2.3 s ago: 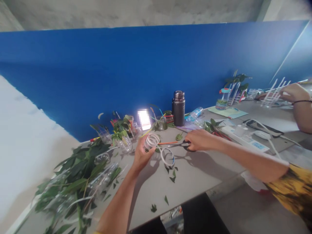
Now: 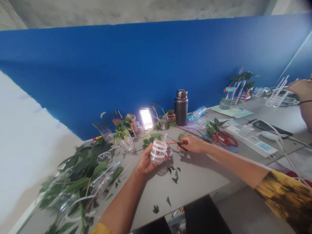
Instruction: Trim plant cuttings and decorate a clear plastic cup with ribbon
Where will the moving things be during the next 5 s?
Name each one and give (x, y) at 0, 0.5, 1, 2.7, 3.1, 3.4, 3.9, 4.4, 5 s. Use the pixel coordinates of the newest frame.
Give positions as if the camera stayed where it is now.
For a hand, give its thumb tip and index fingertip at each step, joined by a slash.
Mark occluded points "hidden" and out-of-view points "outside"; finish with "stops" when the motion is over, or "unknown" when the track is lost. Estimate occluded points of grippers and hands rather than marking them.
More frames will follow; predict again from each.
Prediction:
clear plastic cup wrapped with white tape: (159, 151) (155, 152) (154, 151) (149, 143) (151, 141) (154, 138) (154, 136) (159, 131) (159, 130)
black-handled scissors: (180, 144) (191, 137) hidden (182, 142) stops
thin white tape roll: (168, 157) (169, 150) (168, 148) (166, 133) hidden hidden hidden hidden hidden
left hand: (153, 142)/(165, 145) (150, 142)/(161, 145) (149, 141)/(160, 143) (142, 137)/(151, 139) (144, 137)/(153, 137) (146, 138)/(149, 137) (150, 142)/(149, 142) (155, 143)/(153, 145) (150, 141)/(149, 142)
right hand: (177, 147)/(184, 150) (192, 140)/(194, 140) unknown

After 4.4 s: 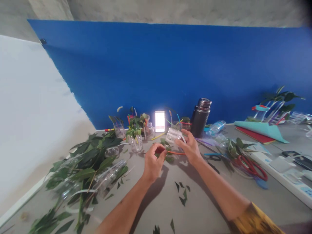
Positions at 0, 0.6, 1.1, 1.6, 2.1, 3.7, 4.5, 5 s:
clear plastic cup wrapped with white tape: (174, 137) (174, 136) (170, 140) (170, 140) (171, 139) (160, 141) stops
left hand: (169, 150)/(165, 152) (162, 146)/(161, 147) (166, 148)/(162, 146) (166, 148)/(162, 145) (165, 147)/(162, 146) (162, 147)/(155, 140) (166, 149)/(157, 141) (163, 146)/(158, 140)
right hand: (175, 140)/(181, 131) (179, 137)/(179, 132) (172, 144)/(177, 134) (172, 144)/(178, 135) (172, 143)/(178, 135) (173, 148)/(170, 143) (172, 151)/(169, 145) (171, 150)/(169, 148)

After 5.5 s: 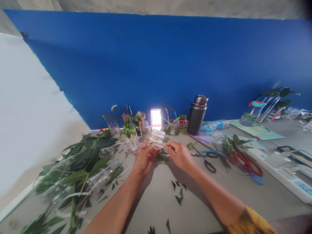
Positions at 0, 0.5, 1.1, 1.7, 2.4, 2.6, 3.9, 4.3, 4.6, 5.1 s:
left hand: (157, 144)/(155, 139) (155, 143)/(155, 142) (155, 141)/(160, 143) (160, 145)/(157, 140) (155, 144)/(153, 139) (155, 143)/(159, 141) (154, 142)/(158, 140) (156, 142)/(162, 142) (159, 148)/(160, 139) (155, 146)/(157, 140)
right hand: (166, 147)/(165, 152) (165, 148)/(164, 153) (162, 150)/(160, 145) (163, 148)/(166, 143) (166, 147)/(166, 151) (165, 147)/(167, 151) (163, 148)/(165, 148) (163, 150)/(164, 144) stops

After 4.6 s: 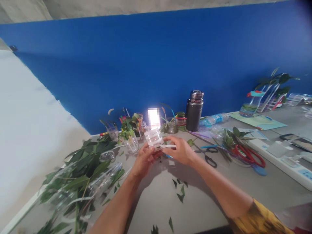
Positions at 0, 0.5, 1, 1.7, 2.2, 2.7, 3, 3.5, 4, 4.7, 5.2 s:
clear plastic cup wrapped with white tape: (154, 138) (154, 140) (153, 140) (148, 139) (154, 139) (155, 141) (158, 142) (159, 141) (163, 142) (171, 148) (159, 140)
black-handled scissors: (206, 154) (206, 154) (206, 154) (206, 154) (206, 154) (207, 155) (204, 157) (195, 159) (198, 161) (186, 156) (198, 158)
thin white tape roll: hidden hidden hidden (154, 168) (156, 167) (157, 166) (159, 168) (161, 166) (162, 167) (163, 168) (169, 163)
left hand: (156, 148)/(158, 139) (152, 146)/(155, 140) (159, 149)/(156, 139) (153, 147)/(152, 139) (158, 149)/(154, 139) (159, 149)/(153, 138) (163, 151)/(155, 138) (162, 151)/(154, 137) (165, 153)/(157, 137) (171, 160)/(167, 142) (153, 142)/(159, 146)
right hand: (162, 150)/(162, 143) (163, 147)/(161, 144) (165, 148)/(163, 145) (160, 164)/(162, 163) (214, 154)/(213, 156) (213, 149)/(210, 150) (208, 153)/(207, 148) (199, 165)/(197, 152) (203, 163)/(198, 156) (192, 157)/(194, 154) (197, 164)/(204, 164)

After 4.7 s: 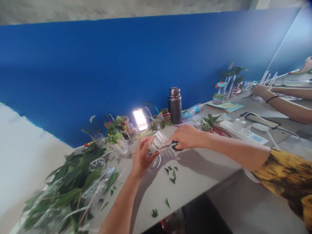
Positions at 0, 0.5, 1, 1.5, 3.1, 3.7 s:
clear plastic cup wrapped with white tape: (158, 142) (147, 137) (156, 142) (153, 141) (146, 137) (148, 138)
black-handled scissors: (172, 145) (182, 145) (196, 137) (197, 142) (190, 141) (190, 141)
thin white tape roll: (154, 161) (159, 156) (158, 155) (163, 156) (159, 157) (159, 157)
left hand: (160, 152)/(154, 137) (142, 140)/(148, 142) (152, 144)/(157, 143) (147, 141)/(155, 143) (140, 141)/(145, 140) (145, 142)/(148, 140)
right hand: (177, 145)/(179, 143) (183, 151)/(189, 149) (196, 140)/(201, 140) (202, 148)/(204, 145) (147, 142)/(146, 142) (149, 144)/(148, 142)

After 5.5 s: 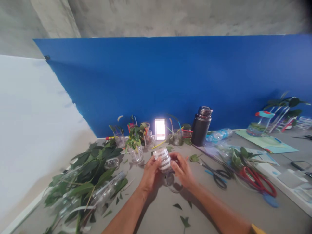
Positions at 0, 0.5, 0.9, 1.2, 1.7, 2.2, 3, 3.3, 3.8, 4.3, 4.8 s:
clear plastic cup wrapped with white tape: (162, 160) (167, 162) (169, 162) (170, 162) (169, 164) (168, 165) (169, 164) (168, 165) (169, 164) (174, 158) (173, 152)
right hand: (170, 162)/(168, 158) (171, 161)/(165, 158) (167, 165)/(167, 154) (169, 163)/(168, 154) (165, 167)/(165, 155) (166, 169)/(164, 158) (163, 170)/(164, 158) (163, 170)/(165, 158) (163, 169)/(166, 156) (176, 155)/(170, 150) (176, 154)/(174, 149)

